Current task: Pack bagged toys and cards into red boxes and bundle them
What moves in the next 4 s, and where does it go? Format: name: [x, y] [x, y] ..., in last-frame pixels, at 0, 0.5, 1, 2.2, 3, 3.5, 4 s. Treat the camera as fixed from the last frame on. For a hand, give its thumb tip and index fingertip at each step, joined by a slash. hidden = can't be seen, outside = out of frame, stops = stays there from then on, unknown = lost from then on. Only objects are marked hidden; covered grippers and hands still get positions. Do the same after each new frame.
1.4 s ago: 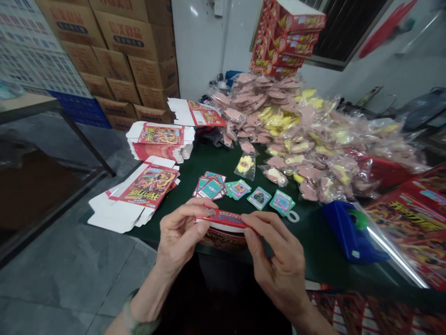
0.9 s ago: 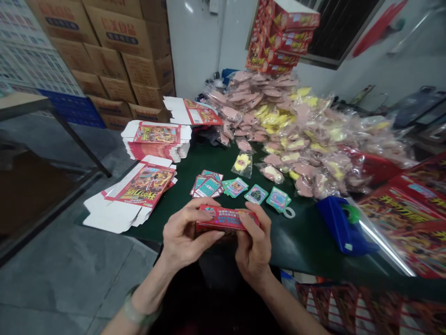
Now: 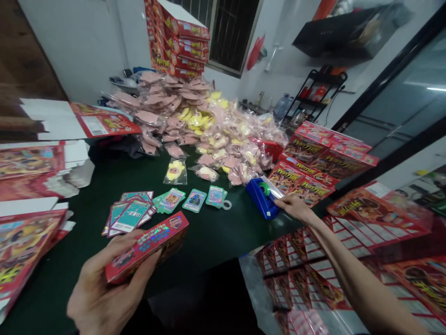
left hand: [157, 248]/[133, 241] [157, 251]/[133, 242] [151, 248]/[126, 241] [150, 257]/[140, 239] [146, 255]/[135, 234] [147, 256]/[135, 237] [146, 260]/[158, 240]
right hand: [275, 201]/[280, 206] [279, 199]/[281, 203] [276, 209]/[275, 213] [154, 246]/[183, 208] [160, 250]/[179, 220] [164, 244]/[186, 213] [156, 244]/[178, 215]

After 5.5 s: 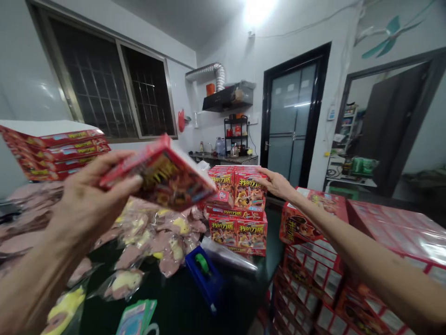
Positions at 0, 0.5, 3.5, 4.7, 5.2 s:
red printed toy box: [164, 177] [217, 173] hidden hidden outside
display tray of red boxes: [237, 190] [235, 190] hidden hidden outside
left hand: [148, 172]/[138, 152] [216, 171]/[218, 161] unknown
right hand: [256, 179]/[255, 170] [257, 179]/[254, 172] outside outside outside/[24, 324]

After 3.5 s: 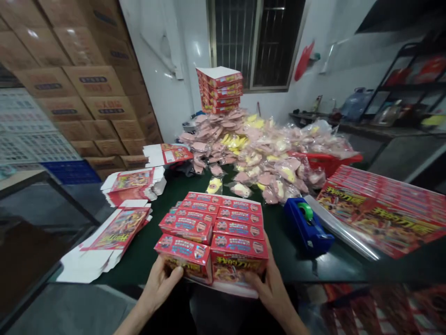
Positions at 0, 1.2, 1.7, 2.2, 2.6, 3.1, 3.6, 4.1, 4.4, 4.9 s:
red printed toy box: [184, 258] [173, 234] [183, 180] [188, 182] stops
display tray of red boxes: [215, 244] [205, 211] [192, 171] [200, 174] stops
red printed toy box: [117, 231] [117, 231] [117, 231] [117, 231] [117, 233] [116, 236] [177, 235] [203, 224] [207, 224] [210, 229]
left hand: [180, 266]/[174, 238] [163, 241]/[163, 239] unknown
right hand: [247, 268]/[265, 228] [227, 239]/[236, 236] [202, 176]/[206, 174] unknown

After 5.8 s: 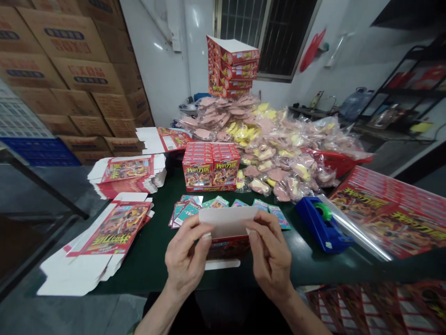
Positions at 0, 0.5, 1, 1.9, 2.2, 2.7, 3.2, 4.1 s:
red printed toy box: [227, 242] [234, 236] [240, 241] [246, 245] [240, 241] [239, 241] stops
left hand: [208, 235]/[213, 228] [214, 232]/[224, 233] [226, 239]/[235, 228] [230, 251]/[244, 233] [229, 244]/[237, 234] [230, 241]/[220, 221] [228, 239]/[219, 222] [228, 239]/[218, 225]
right hand: [254, 234]/[244, 224] [259, 228]/[253, 223] [258, 230]/[250, 226] [264, 236]/[252, 226] [256, 244]/[252, 227] [344, 232]/[345, 235] [348, 225]/[345, 225] [336, 258]/[336, 265]

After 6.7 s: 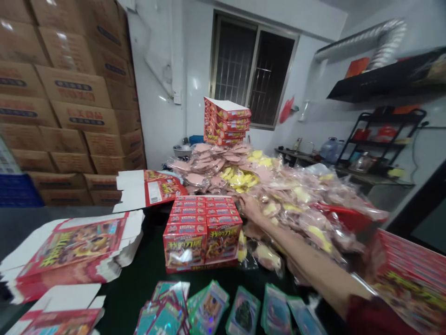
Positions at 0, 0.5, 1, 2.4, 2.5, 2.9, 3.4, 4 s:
yellow toy in clear bag: hidden [242, 183] outside hidden outside hidden hidden hidden
right hand: [235, 197]/[235, 196] [237, 180]/[239, 177] outside unknown

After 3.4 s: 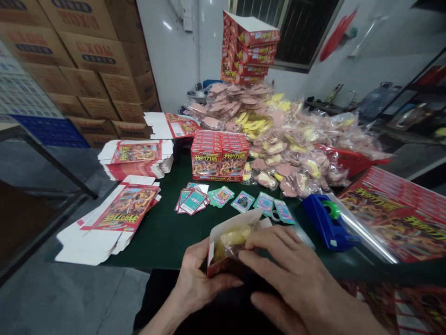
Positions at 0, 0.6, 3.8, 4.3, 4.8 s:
red printed toy box: [230, 254] [224, 254] [146, 256] [147, 256] [212, 244]
yellow toy in clear bag: [233, 241] [223, 241] hidden hidden [212, 242]
teal picture cards: [223, 195] [223, 195] [224, 192] [225, 193] [265, 221]
left hand: [242, 282]/[235, 251] [237, 277]/[228, 259] [151, 262]/[139, 251] [154, 260]/[144, 253] [212, 256]/[210, 240]
right hand: [248, 279]/[238, 266] [236, 274]/[224, 253] [224, 201]/[226, 196] [226, 199]/[228, 199] [293, 210]/[286, 202]

